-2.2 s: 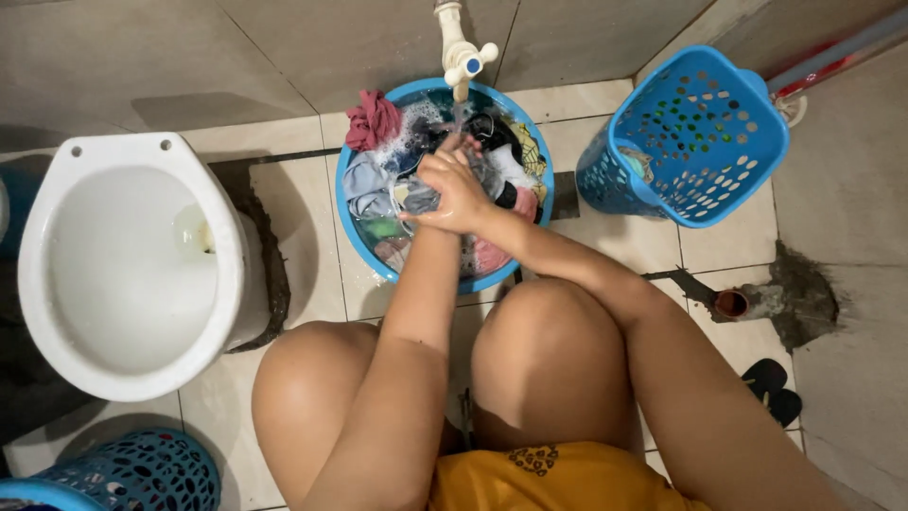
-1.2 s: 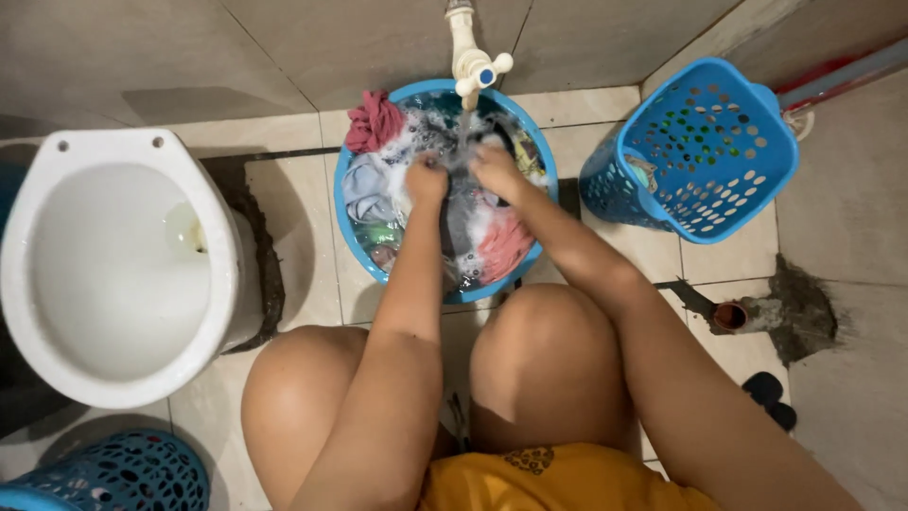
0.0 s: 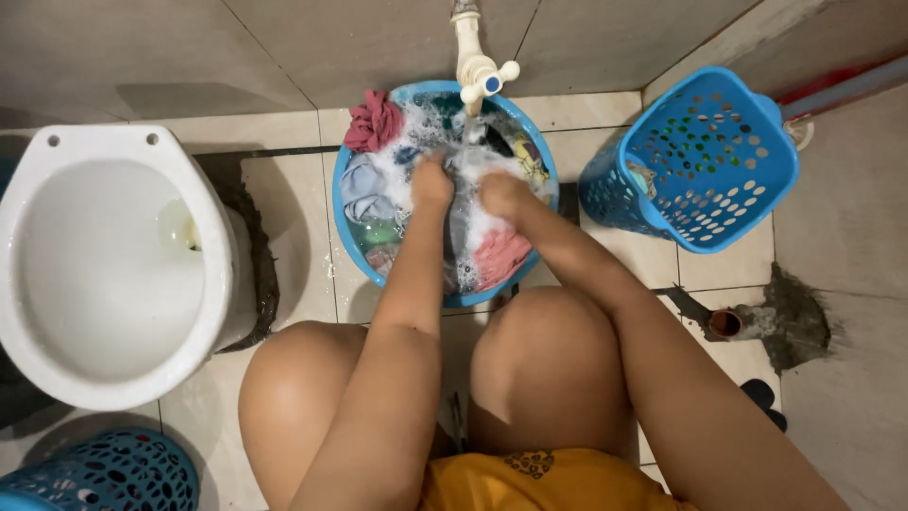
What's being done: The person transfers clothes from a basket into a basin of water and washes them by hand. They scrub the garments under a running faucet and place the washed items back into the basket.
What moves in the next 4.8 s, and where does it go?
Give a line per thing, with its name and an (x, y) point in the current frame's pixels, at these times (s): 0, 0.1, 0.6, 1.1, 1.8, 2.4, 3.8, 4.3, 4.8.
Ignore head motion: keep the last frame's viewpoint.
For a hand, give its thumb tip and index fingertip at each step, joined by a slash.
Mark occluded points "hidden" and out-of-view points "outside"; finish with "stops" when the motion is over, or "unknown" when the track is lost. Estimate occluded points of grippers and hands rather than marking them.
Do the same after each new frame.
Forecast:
dark grey garment: (461, 192) (462, 195) (463, 145) (493, 144) (681, 112) hidden hidden hidden hidden
yellow patterned garment: (529, 160) (529, 160) (529, 160) (529, 160) (529, 160) (529, 160) hidden (520, 192) (529, 185)
left hand: (447, 170)/(446, 148) (455, 162)/(450, 146) (450, 108)/(461, 111) (500, 144)/(500, 135) (506, 208)/(490, 177) (467, 181)/(463, 169) (452, 175)/(450, 149) (472, 165)/(456, 147) (482, 165)/(471, 159)
right hand: (479, 186)/(478, 168) (477, 188)/(481, 169) (466, 165)/(461, 128) (472, 183)/(473, 165) (632, 140)/(703, 119) (473, 160)/(466, 140) (486, 152)/(480, 150) (513, 146)/(511, 150) (490, 220)/(493, 211)

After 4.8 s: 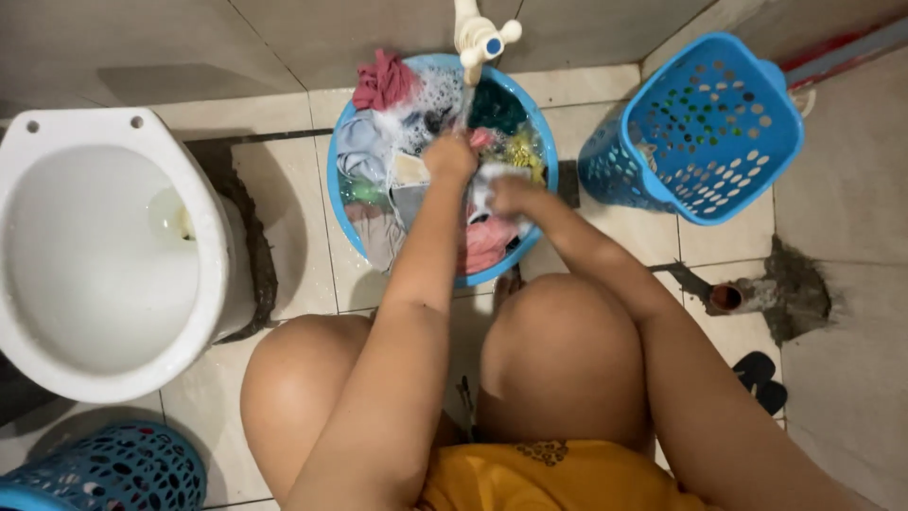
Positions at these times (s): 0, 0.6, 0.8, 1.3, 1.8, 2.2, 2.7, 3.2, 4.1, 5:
coral red garment: (480, 141) (451, 137) (430, 180) (466, 144) (472, 152) (451, 137) (476, 118) (476, 134) (502, 132) (546, 108)
left hand: (479, 146)/(468, 140) (417, 103)/(430, 106) (414, 125)/(429, 128) (449, 104)/(463, 106) (451, 155)/(456, 145) (436, 116)/(453, 112) (432, 96)/(436, 107) (453, 161)/(455, 146) (509, 129)/(514, 111) (516, 129)/(523, 86)
right hand: (488, 203)/(492, 194) (471, 150)/(467, 133) (434, 169)/(427, 151) (475, 109)/(472, 99) (490, 175)/(488, 170) (412, 180)/(424, 169) (514, 104)/(512, 103) (473, 131)/(471, 127) (498, 142)/(470, 143) (545, 124)/(552, 114)

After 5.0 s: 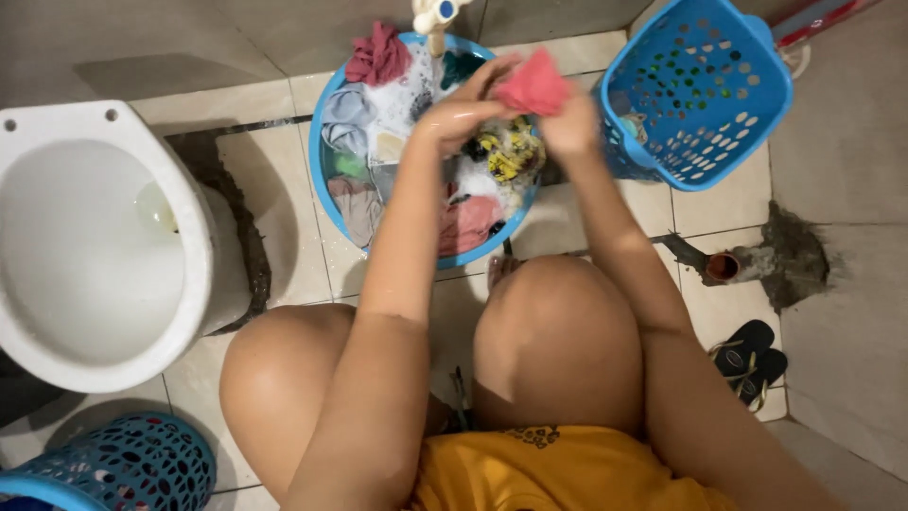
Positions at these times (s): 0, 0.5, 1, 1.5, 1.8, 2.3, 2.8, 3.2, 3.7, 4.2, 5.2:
coral red garment: (535, 87) (624, 95) (608, 111) stops
small whitish cloth: hidden hidden (453, 169) (456, 82) (460, 114) (450, 91) (460, 91) (635, 52) hidden hidden hidden
grey bra with cream lining: (387, 163) (387, 163) (387, 163) (387, 163) (387, 163) (387, 163) (377, 149) (390, 153) (463, 108) (413, 118) (416, 166)
left hand: (506, 110)/(510, 64) (441, 139)/(435, 122) (428, 131)/(418, 113) (432, 141)/(432, 118) (443, 146)/(441, 126) (437, 79)/(431, 65) (437, 137)/(427, 128) (435, 166)/(425, 152) (467, 89)/(466, 75) (417, 134)/(405, 100) (422, 101)/(415, 98)
right hand: (536, 103)/(543, 93) (603, 112)/(627, 80) (471, 187)/(458, 158) (478, 101)/(469, 96) (453, 93)/(458, 89) (447, 76)/(444, 59) (447, 49)/(451, 78) (626, 62)/(634, 37) (482, 126)/(483, 88) (424, 198)/(416, 177) (441, 133)/(442, 91)

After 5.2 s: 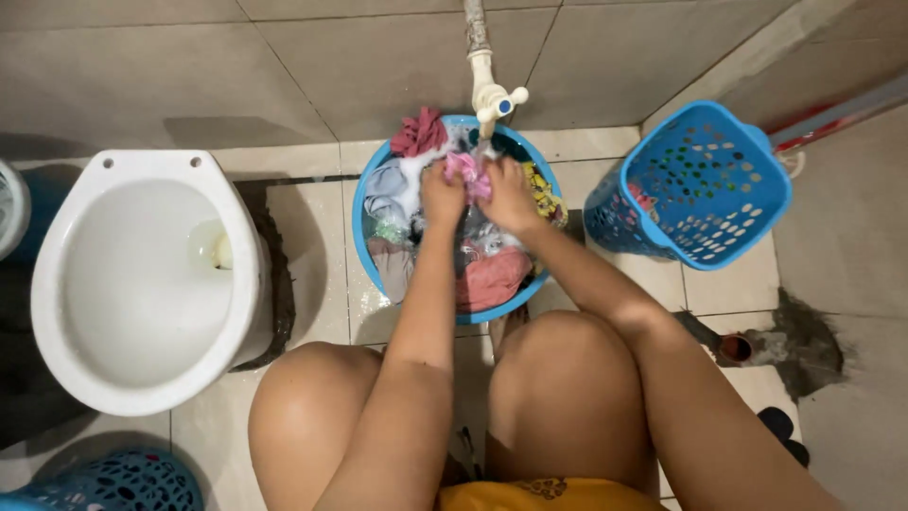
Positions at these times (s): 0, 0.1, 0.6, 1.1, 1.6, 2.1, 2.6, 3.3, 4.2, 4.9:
grey bra with cream lining: (480, 234) (480, 234) (480, 234) (480, 234) (480, 234) (480, 234) (480, 234) (480, 234) (480, 234) (477, 169)
bright pink garment: (467, 173) (480, 175) (487, 194) (462, 202) (475, 187) (450, 196) (487, 165) (486, 150) (502, 153) (657, 148)
left hand: (461, 168)/(454, 165) (468, 183)/(455, 175) (474, 178)/(482, 172) (465, 158)/(479, 162) (467, 187)/(453, 176) (451, 171)/(469, 161) (463, 145)/(481, 156) (490, 174)/(483, 151) (510, 156)/(508, 142) (487, 200)/(457, 172)
right hand: (476, 197)/(481, 161) (480, 214)/(478, 182) (487, 206)/(491, 187) (446, 198)/(462, 182) (498, 213)/(491, 196) (442, 200)/(443, 181) (491, 156)/(500, 155) (505, 144)/(491, 144) (481, 186)/(482, 180) (628, 165)/(680, 141)

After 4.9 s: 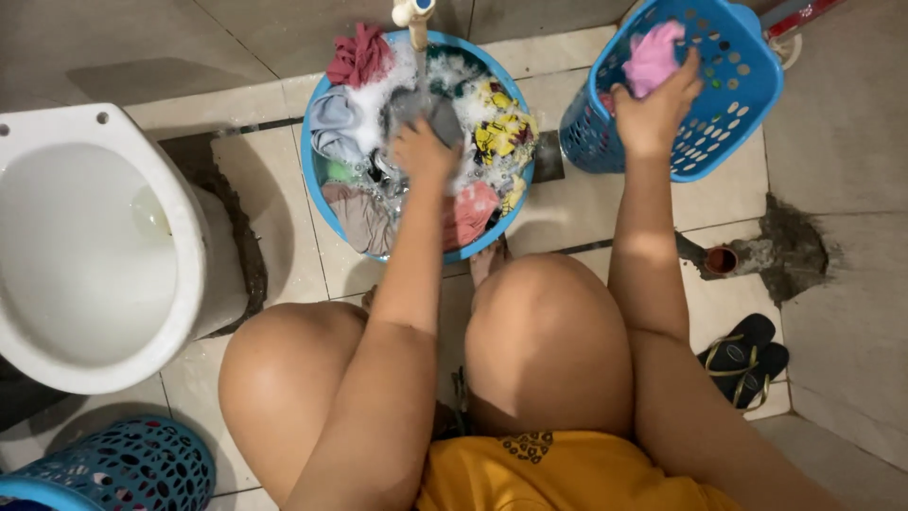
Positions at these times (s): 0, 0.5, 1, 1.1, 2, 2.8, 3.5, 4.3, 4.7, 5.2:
grey bra with cream lining: (423, 119) (434, 118) (422, 149) (403, 168) stops
bright pink garment: (653, 58) (618, 88) stops
pale teal patterned garment: hidden hidden hidden hidden (392, 152) (437, 113) (438, 156) (433, 125) (451, 147) (438, 118)
left hand: (459, 138)/(421, 108) (390, 131)/(386, 121) (417, 130)/(412, 125) (430, 134)/(426, 134) (355, 171)/(367, 136) (419, 202)/(411, 174) (410, 145)/(416, 137) (414, 79)/(433, 90) (435, 143)/(437, 138) (436, 65)/(449, 59)
right hand: (618, 83)/(681, 46) (460, 170)/(441, 131) (445, 151)/(443, 116) (427, 143)/(421, 108) (452, 208)/(417, 152) (461, 79)/(457, 77) (468, 154)/(466, 150) (440, 99)/(446, 92) (468, 137)/(459, 126) (438, 77)/(427, 73)

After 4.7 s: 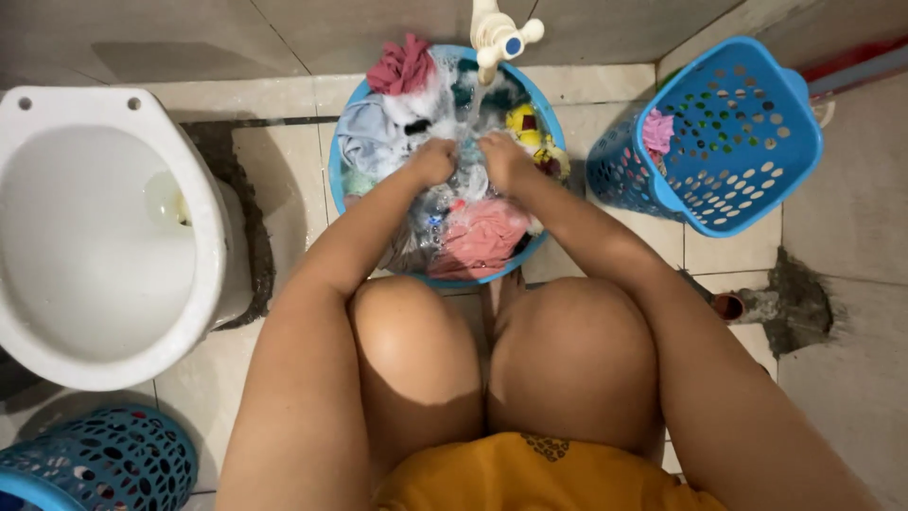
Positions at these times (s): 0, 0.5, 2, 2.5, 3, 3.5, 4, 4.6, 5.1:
pale teal patterned garment: (471, 159) (470, 130) (646, 132) stops
dusky red garment: (402, 65) (402, 65) (412, 105) (410, 142) (403, 104) stops
dark green garment: (498, 91) (498, 91) (498, 91) (482, 84) (476, 117) (425, 153) (454, 123) (458, 134) (423, 125)
left hand: (453, 154)/(455, 150) (469, 78)/(481, 74) (421, 147)/(426, 118) (409, 199)/(406, 190) (419, 144)/(413, 148) (441, 133)/(433, 106) (417, 97)/(423, 99) (426, 145)/(427, 128) (439, 74)/(451, 76)
right hand: (487, 151)/(480, 139) (472, 90)/(460, 84) (565, 127)/(576, 101) (463, 111)/(479, 73) (463, 159)/(464, 154) (367, 197)/(381, 182) (491, 96)/(503, 101) (477, 161)/(481, 145) (399, 191)/(401, 148)

